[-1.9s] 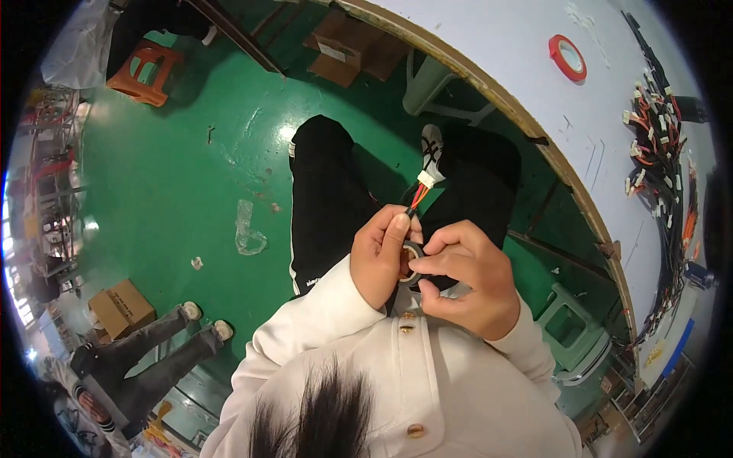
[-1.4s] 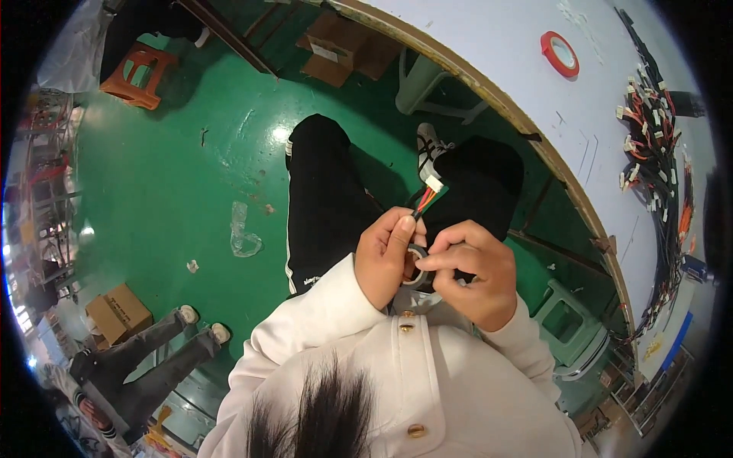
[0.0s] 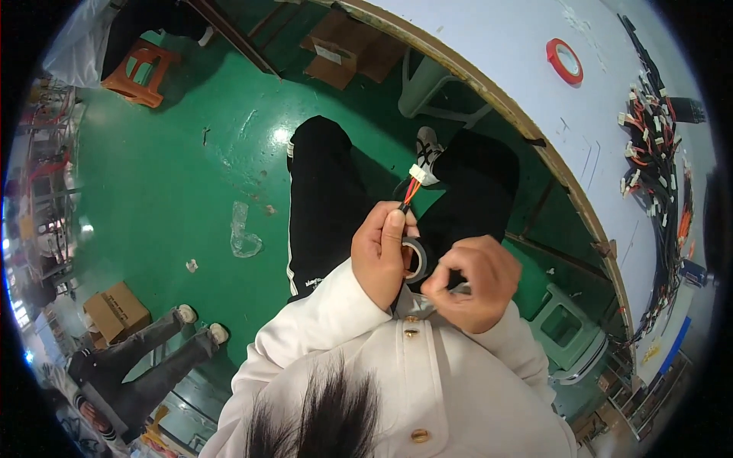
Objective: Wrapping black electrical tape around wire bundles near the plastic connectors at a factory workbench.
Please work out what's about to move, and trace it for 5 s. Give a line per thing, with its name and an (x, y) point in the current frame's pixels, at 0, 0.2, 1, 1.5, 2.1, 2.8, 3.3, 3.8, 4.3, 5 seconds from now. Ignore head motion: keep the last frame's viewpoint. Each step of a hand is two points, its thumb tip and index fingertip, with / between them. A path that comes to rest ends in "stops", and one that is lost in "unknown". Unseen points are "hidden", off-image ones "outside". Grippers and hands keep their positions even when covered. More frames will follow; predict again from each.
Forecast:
black wire harness with white connector: (407, 202) (402, 202) (410, 204) (404, 196) (448, 249) (449, 248) (446, 246) (445, 243) (445, 240) (448, 245)
black electrical tape roll: (413, 260) (409, 260) (410, 259) (410, 251) (441, 236) (461, 250) (459, 262) (460, 261) (457, 262) (453, 267)
left hand: (397, 210)/(411, 223) (394, 210)/(408, 224) (400, 209)/(412, 225) (394, 205)/(409, 217) (437, 253)/(433, 271) (436, 251)/(434, 266) (433, 250)/(429, 263) (432, 249)/(429, 261) (431, 247)/(429, 252) (423, 254)/(439, 238)
right hand: (452, 262)/(456, 259) (463, 261)/(464, 256) (452, 259)/(456, 248) (402, 284)/(413, 260) (447, 260)/(443, 223) (449, 280)/(455, 248) (452, 294)/(468, 268) (455, 292)/(469, 267) (450, 292)/(463, 269) (461, 241)/(450, 236)

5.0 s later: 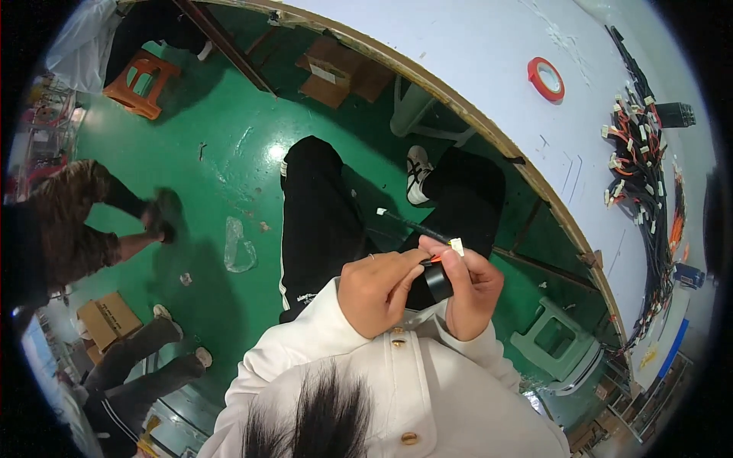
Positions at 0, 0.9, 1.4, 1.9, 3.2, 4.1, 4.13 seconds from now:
black wire harness with white connector: (433, 260) (436, 258) (419, 238) (416, 245) (396, 231) (378, 231) (369, 225)
black electrical tape roll: (438, 281) (438, 279) (422, 262) (413, 268) (399, 256) (375, 217) (366, 213)
left hand: (409, 269)/(423, 254) (419, 271)/(428, 251) (399, 254)/(410, 240) (392, 250)/(398, 237) (375, 239)/(379, 241) (366, 241)/(370, 258) (366, 241)/(371, 256)
right hand: (445, 256)/(434, 251) (461, 248)/(442, 255) (420, 282)/(415, 246) (404, 294)/(409, 254) (398, 276)/(397, 236) (383, 242)/(374, 184) (383, 242)/(376, 189)

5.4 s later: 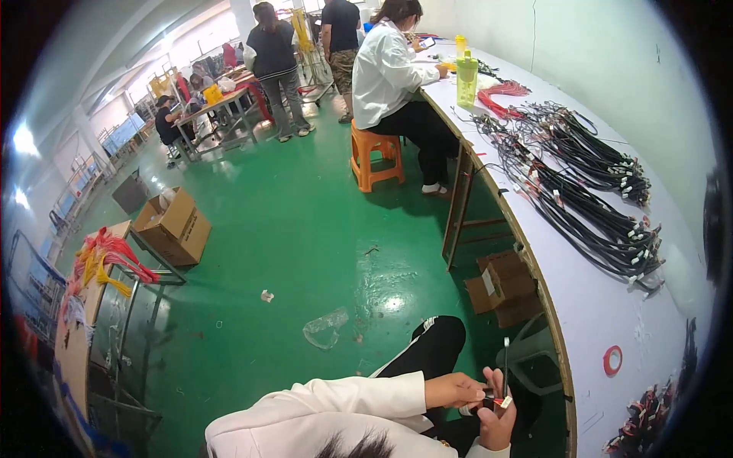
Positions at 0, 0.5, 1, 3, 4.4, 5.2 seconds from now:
black wire harness with white connector: (491, 398) (492, 393) (460, 329) (496, 364) (501, 377) (507, 391)
black electrical tape roll: (486, 400) (475, 403) hidden (599, 336) stops
left hand: (484, 394)/(466, 409) (480, 389)/(476, 388) (452, 333)/(460, 342) (502, 377)/(502, 386) (495, 381)/(506, 365) (495, 394)/(505, 381)
right hand: (485, 405)/(499, 374) (489, 396)/(488, 390) (537, 384)/(537, 386) (508, 366)/(511, 360) (518, 378)/(519, 372) (526, 386)/(524, 384)

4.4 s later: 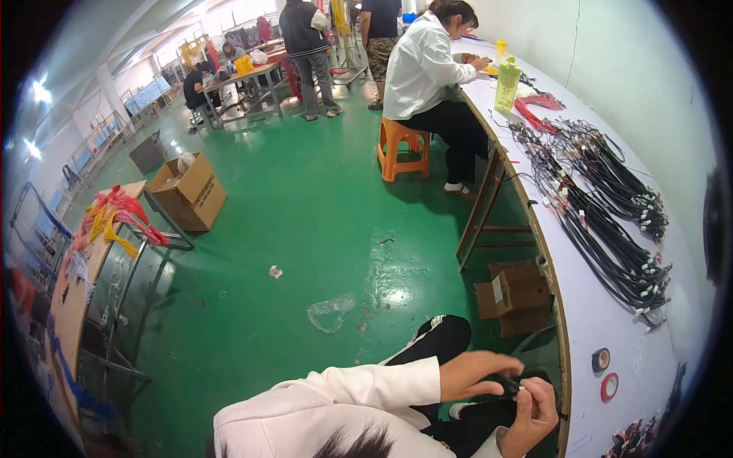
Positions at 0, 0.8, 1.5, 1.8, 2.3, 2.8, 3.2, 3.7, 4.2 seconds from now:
black wire harness with white connector: (510, 386) (512, 400) (512, 399) (515, 403) (511, 406) (518, 404) (511, 391) (519, 398) (514, 415)
red tape roll: (609, 387) (609, 387) (609, 387) (609, 387) (609, 387) (609, 387) (609, 387) (581, 403) (515, 403)
left hand: (504, 389)/(515, 375) (500, 402)/(511, 390) (499, 400)/(504, 401) (502, 404)/(516, 398) (501, 407)/(517, 398) (502, 409)/(510, 396) (499, 397)/(506, 387) (508, 397)/(509, 392) (507, 411)/(521, 381)
right hand: (526, 389)/(528, 384) (531, 398)/(529, 396) (536, 399)/(534, 394) (533, 403)/(534, 399) (527, 407)/(528, 402) (539, 403)/(538, 401) (568, 405)/(581, 387) (571, 414)/(586, 387) (505, 428)/(524, 393)

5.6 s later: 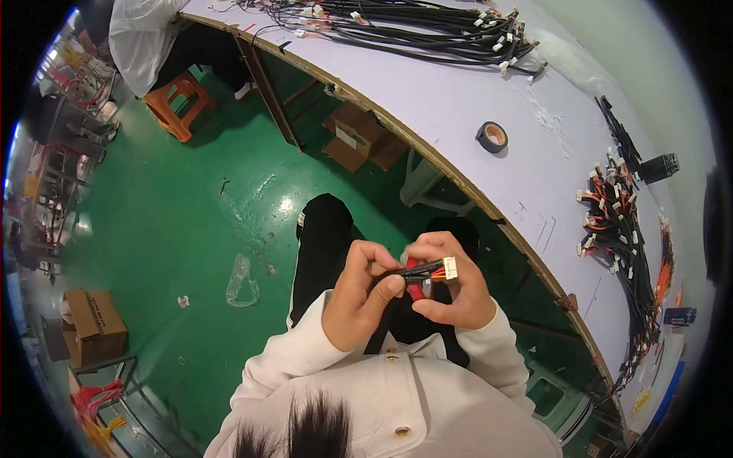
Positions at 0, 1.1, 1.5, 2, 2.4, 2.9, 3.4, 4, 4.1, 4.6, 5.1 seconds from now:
black wire harness with white connector: (415, 274) (416, 282) (423, 281) (412, 287) (391, 254) (362, 215) (396, 193) (412, 201) (422, 213) (425, 247) (421, 249)
red tape roll: (416, 281) (398, 255) (405, 258) (398, 262) (408, 268) (494, 224) (554, 189) stops
white zip tie: hidden hidden hidden hidden hidden hidden hidden (579, 158) (529, 228) (434, 264) (425, 271)
left hand: (400, 282)/(392, 263) (394, 285)/(380, 281) (387, 293)/(384, 287) (392, 290)/(372, 282) (373, 264)/(360, 264) (359, 224)/(356, 197) (393, 208)/(402, 196) (407, 216)/(419, 202) (412, 224)/(424, 208) (412, 253)/(426, 238) (408, 262)/(419, 244)
right hand: (419, 310)/(412, 256) (423, 287)/(428, 264) (415, 280)/(418, 271) (415, 303)/(409, 231) (390, 273)/(394, 262) (543, 210)/(552, 196) (554, 147)/(558, 149) (565, 150)/(569, 147) (524, 203)/(530, 198) (462, 283)/(458, 284) (427, 295)/(432, 287)

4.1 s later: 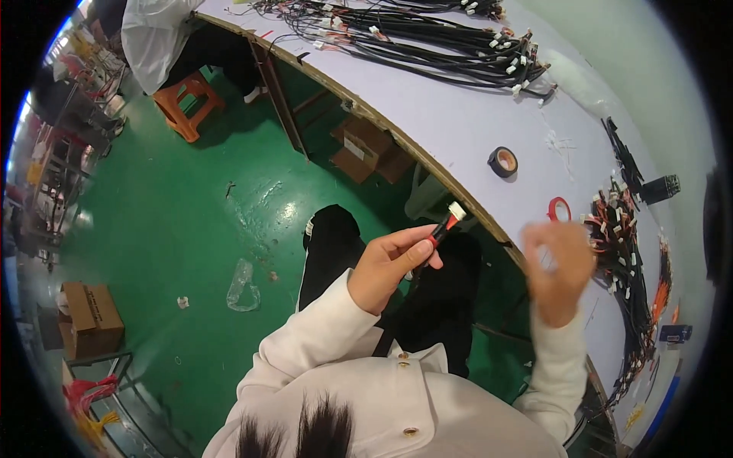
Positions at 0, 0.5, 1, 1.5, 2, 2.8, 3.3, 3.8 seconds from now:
black wire harness with white connector: (436, 235) (437, 267) (433, 270) (430, 270) (428, 272) (430, 274) (436, 273) (441, 279)
white zip tie: (536, 254) (445, 284) (436, 291) (431, 288) (426, 287) (425, 285) (418, 273) (423, 276)
left hand: (426, 246)/(437, 230) (425, 273)/(438, 259) (420, 282)/(431, 264) (419, 283)/(423, 261) (415, 287)/(419, 265) (417, 288)/(421, 266) (416, 291)/(419, 272) (420, 293)/(425, 277)
right hand: (533, 230)/(539, 226) (470, 303)/(467, 304) (437, 313)/(443, 307) (435, 312)/(438, 308) (435, 303)/(440, 302) (430, 302)/(437, 302) (427, 283)/(436, 292) (444, 286)/(446, 297)

